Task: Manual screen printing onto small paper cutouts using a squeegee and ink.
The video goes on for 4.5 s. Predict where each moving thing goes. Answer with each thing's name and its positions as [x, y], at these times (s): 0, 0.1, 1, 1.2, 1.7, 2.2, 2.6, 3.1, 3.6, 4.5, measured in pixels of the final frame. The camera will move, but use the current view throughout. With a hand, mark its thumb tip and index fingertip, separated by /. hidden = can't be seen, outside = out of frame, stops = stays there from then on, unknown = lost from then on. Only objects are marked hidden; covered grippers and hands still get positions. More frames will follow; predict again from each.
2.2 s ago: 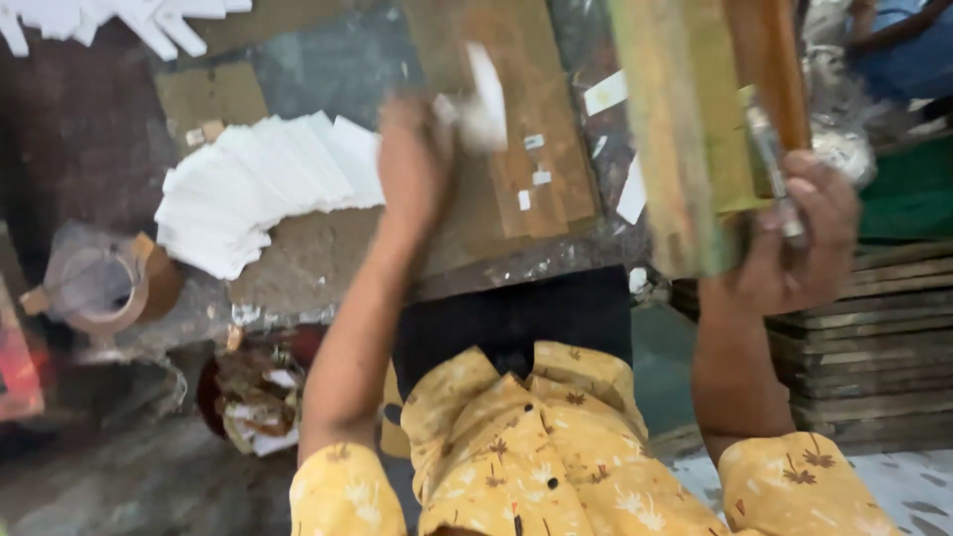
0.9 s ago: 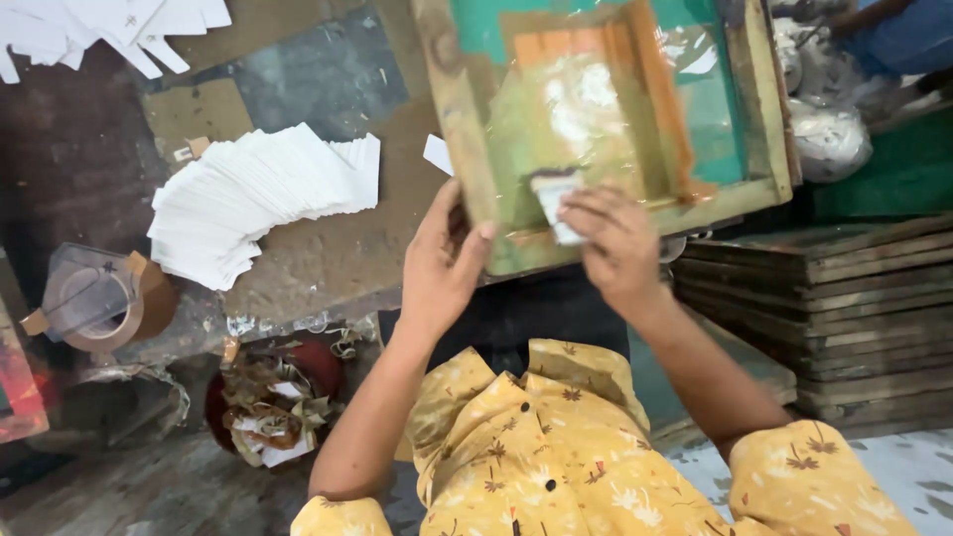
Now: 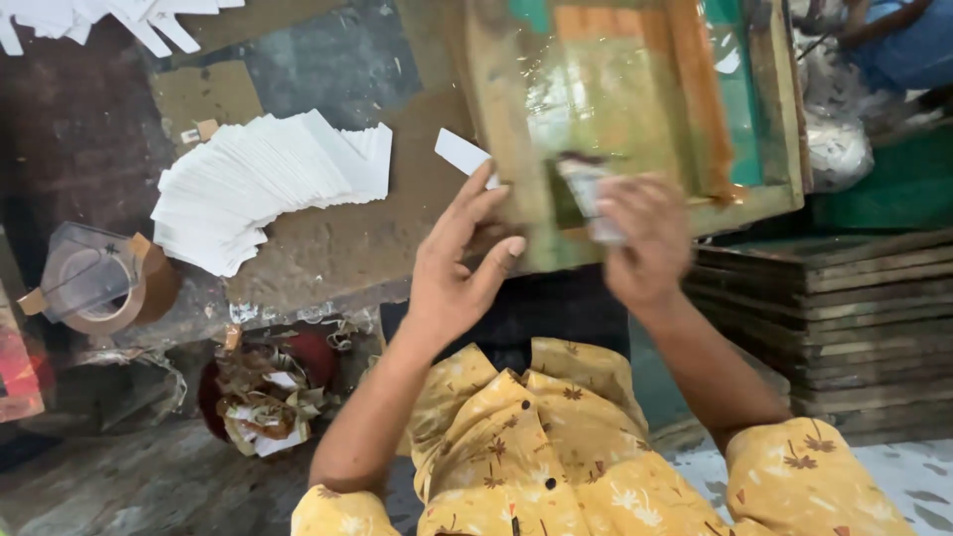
wooden screen printing frame: [633, 97] [645, 100] [697, 90] [684, 88] [689, 91] [696, 105] [696, 108] [626, 111] [601, 103] [679, 107]
small white squeegee: [591, 197] [655, 185] [760, 157] [750, 164] [757, 157] [768, 161] [771, 161] [587, 197] [519, 181] [731, 175]
white Y-shaped paper cutout: hidden hidden hidden [381, 158] [380, 156] [463, 177] [485, 155] [448, 155] [448, 155] [388, 80]
left hand: [508, 237]/[484, 186] [484, 197]/[464, 159] [471, 215]/[425, 175] [397, 200]/[383, 176] [401, 189]/[387, 174] [500, 215]/[481, 191] [559, 223]/[522, 157] [503, 234]/[478, 173] [489, 239]/[445, 198] [379, 126]/[354, 113]
right hand: [621, 222]/[607, 202] [665, 219]/[659, 193] [767, 193]/[783, 168] [760, 188]/[779, 168] [760, 192]/[770, 167] [770, 194]/[788, 165] [772, 188]/[791, 168] [621, 229]/[599, 205] [546, 212]/[519, 195] [730, 205]/[744, 185]

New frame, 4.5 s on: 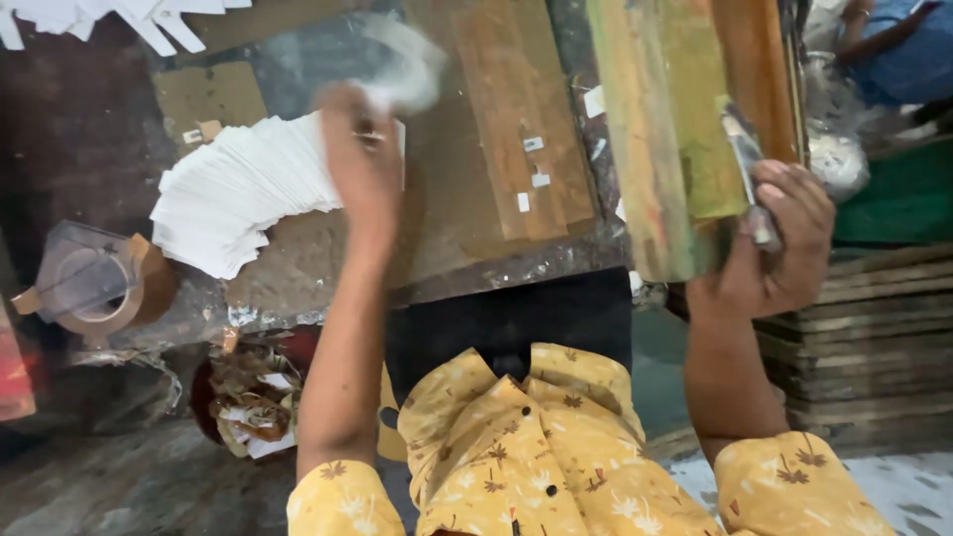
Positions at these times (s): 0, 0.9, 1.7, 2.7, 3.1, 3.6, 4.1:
wooden screen printing frame: [697, 107] [705, 112] [616, 110] [697, 110] [690, 108] [700, 112] [622, 107]
small white squeegee: [749, 176] [754, 170] [539, 194] [757, 171] [744, 166] [759, 161] [575, 215]
white Y-shaped paper cutout: hidden [500, 154] [452, 149] [384, 70] hidden hidden hidden
white Y-shaped paper cutout: hidden hidden hidden hidden [449, 163] [496, 154] [458, 144]
left hand: [392, 117]/[366, 103] [571, 235]/[540, 162] [499, 233]/[456, 194] [384, 121]/[356, 107] [520, 231]/[468, 180] [574, 224]/[534, 158] [506, 219]/[483, 175]
right hand: [747, 206]/[762, 186] [758, 196]/[769, 176] [563, 218]/[538, 198] [756, 209]/[768, 185] [753, 201]/[768, 174] [761, 191]/[774, 171] [603, 237]/[583, 216]

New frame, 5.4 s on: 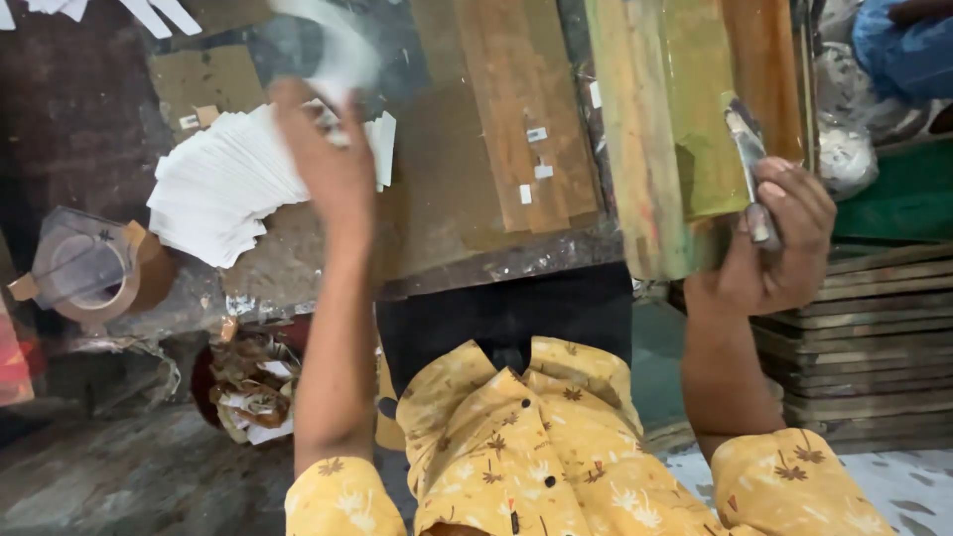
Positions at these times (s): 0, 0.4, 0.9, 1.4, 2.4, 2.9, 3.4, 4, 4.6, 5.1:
wooden screen printing frame: [697, 107] [690, 102] [700, 112] [622, 101] [669, 108] [714, 102] [716, 107] [672, 110] [612, 99] [612, 99]
small white squeegee: [750, 174] [742, 162] [750, 166] [568, 217] [695, 178] [775, 166] [768, 162] [664, 172] [542, 213] [535, 220]
white Y-shaped paper cutout: hidden [451, 158] [496, 157] [453, 140] [453, 140] hidden hidden hidden hidden hidden
white Y-shaped paper cutout: hidden hidden hidden hidden hidden hidden [473, 151] [448, 141] stops
left hand: [364, 108]/[318, 90] [528, 228]/[476, 176] [574, 233]/[538, 164] [504, 224]/[473, 178] [479, 166]/[460, 134] [426, 172]/[358, 132] [542, 212]/[511, 150] [524, 234]/[502, 167] [492, 224]/[454, 194] [492, 222]/[456, 189]
right hand: [746, 208]/[764, 186] [747, 194]/[757, 175] [752, 198]/[762, 175] [599, 246]/[575, 224] [704, 208]/[705, 187] [774, 205]/[794, 177] [771, 196]/[784, 172] [686, 196]/[684, 170] [563, 228]/[544, 201] [560, 247]/[536, 226]

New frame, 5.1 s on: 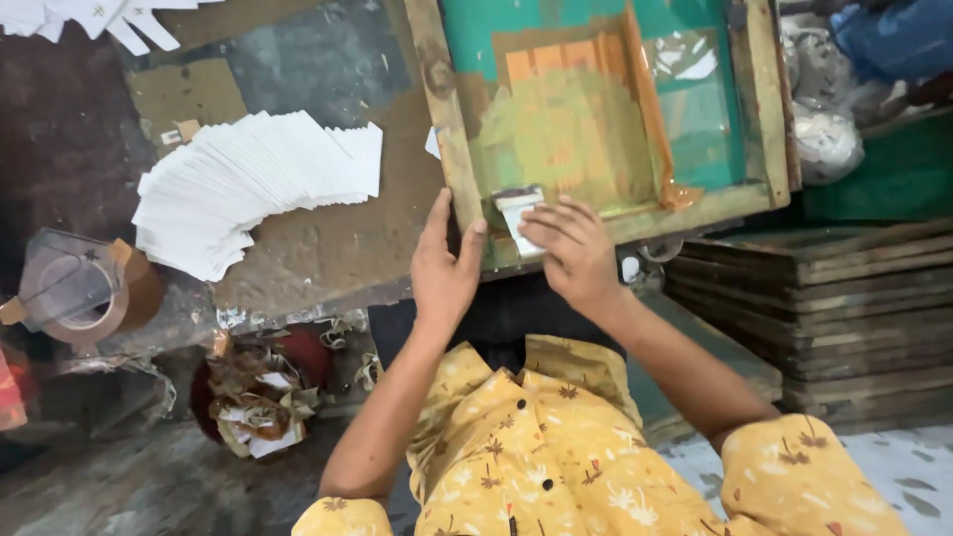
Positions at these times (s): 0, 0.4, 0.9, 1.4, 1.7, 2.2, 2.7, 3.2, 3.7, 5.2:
wooden screen printing frame: [596, 97] [638, 99] [693, 98] [688, 99] [695, 98] [605, 99] [605, 99] [665, 95] [697, 99] [603, 98]
small white squeegee: [524, 220] [669, 175] [748, 160] [750, 157] [740, 160] [543, 219] [533, 223] [722, 168] [755, 158] [518, 182]
white Y-shaped paper cutout: [432, 143] [473, 172] hidden hidden hidden hidden hidden hidden hidden hidden
white Y-shaped paper cutout: hidden hidden [369, 160] [461, 140] [492, 161] [440, 145] [440, 145] [478, 171] hidden hidden
white Y-shaped paper cutout: hidden hidden hidden hidden hidden hidden hidden hidden [391, 168] [473, 152]
left hand: [481, 225]/[443, 193] [448, 170]/[419, 138] [444, 205]/[382, 171] [543, 204]/[502, 142] [561, 243]/[528, 175] [495, 234]/[450, 196] [495, 237]/[450, 194] [438, 155]/[416, 130] [481, 220]/[422, 177] [492, 234]/[446, 189]
right hand: [550, 247]/[525, 227] [673, 204]/[674, 189] [751, 198]/[768, 170] [757, 188]/[771, 164] [747, 188]/[758, 165] [572, 236]/[548, 215] [560, 251]/[535, 231] [722, 195]/[735, 176] [759, 188]/[773, 165] [542, 217]/[516, 195]

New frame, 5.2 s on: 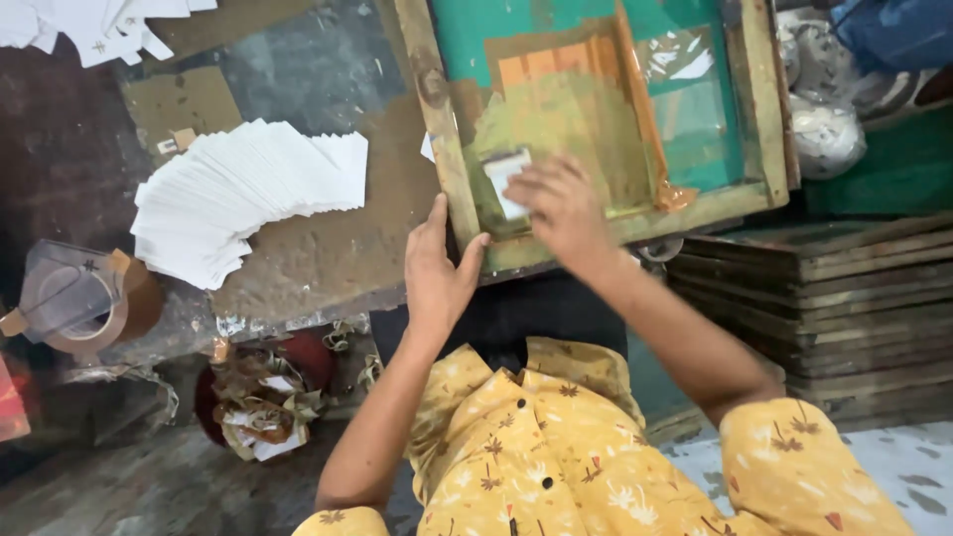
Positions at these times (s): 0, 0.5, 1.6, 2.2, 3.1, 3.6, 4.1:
wooden screen printing frame: [591, 97] [618, 96] [678, 100] [625, 99] [593, 93] [675, 90] [685, 83]
small white squeegee: [509, 183] [614, 183] [740, 147] [600, 187] [529, 210] [738, 152] [740, 145]
white Y-shaped paper cutout: hidden hidden [452, 155] [458, 151] [458, 151] [428, 122] hidden
left hand: [485, 236]/[438, 193] [482, 212]/[460, 165] [521, 216]/[487, 157] [508, 225]/[478, 160] [478, 226]/[442, 187] [404, 145]/[376, 128] [520, 238]/[468, 193]
right hand: [534, 218]/[508, 196] [637, 217]/[629, 189] [750, 171]/[754, 152] [630, 212]/[614, 184] [561, 232]/[535, 212] [728, 188]/[748, 169] [750, 188]/[765, 154]

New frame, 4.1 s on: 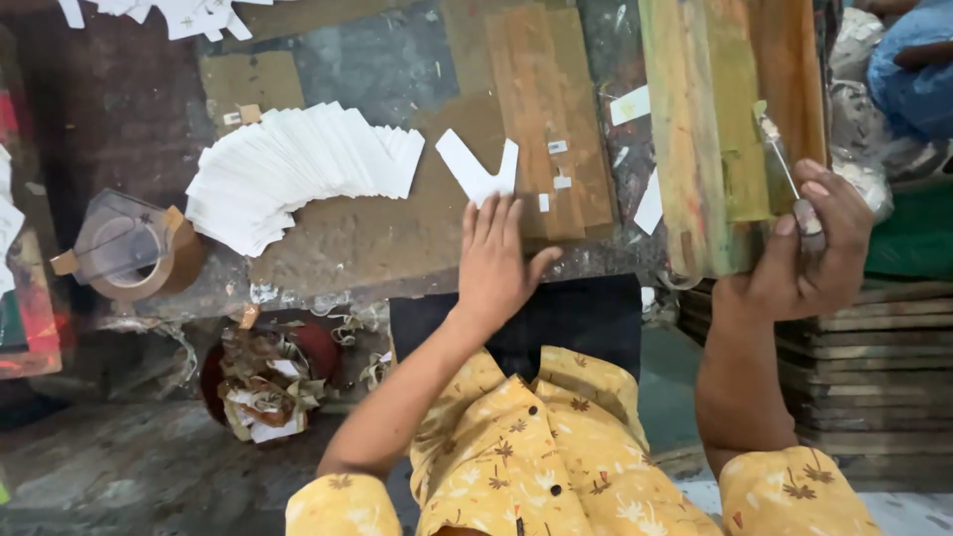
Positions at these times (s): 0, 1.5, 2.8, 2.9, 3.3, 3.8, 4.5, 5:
wooden screen printing frame: [733, 107] [627, 107] [750, 125] [742, 121] [735, 122] [728, 121] [637, 113] [654, 110]
small white squeegee: [786, 173] [577, 233] [810, 189] [802, 182] [789, 181] [782, 180] [553, 184] [596, 207]
white Y-shaped paper cutout: [482, 174] [462, 150] [360, 37] hidden hidden hidden hidden hidden
white Y-shaped paper cutout: hidden hidden hidden hidden [479, 173] [521, 165] [483, 147] [483, 147]
left hand: [547, 244]/[501, 194] [497, 223]/[474, 193] [400, 106]/[348, 84] [422, 157]/[356, 121] [553, 238]/[509, 182] [585, 255]/[556, 184] [510, 236]/[473, 194] [520, 232]/[502, 184]
right hand: [791, 215]/[811, 183] [605, 255]/[584, 231] [806, 222]/[827, 200] [801, 219]/[820, 195] [794, 211]/[809, 186] [787, 205]/[800, 188] [576, 215]/[553, 195] [623, 232]/[609, 213]

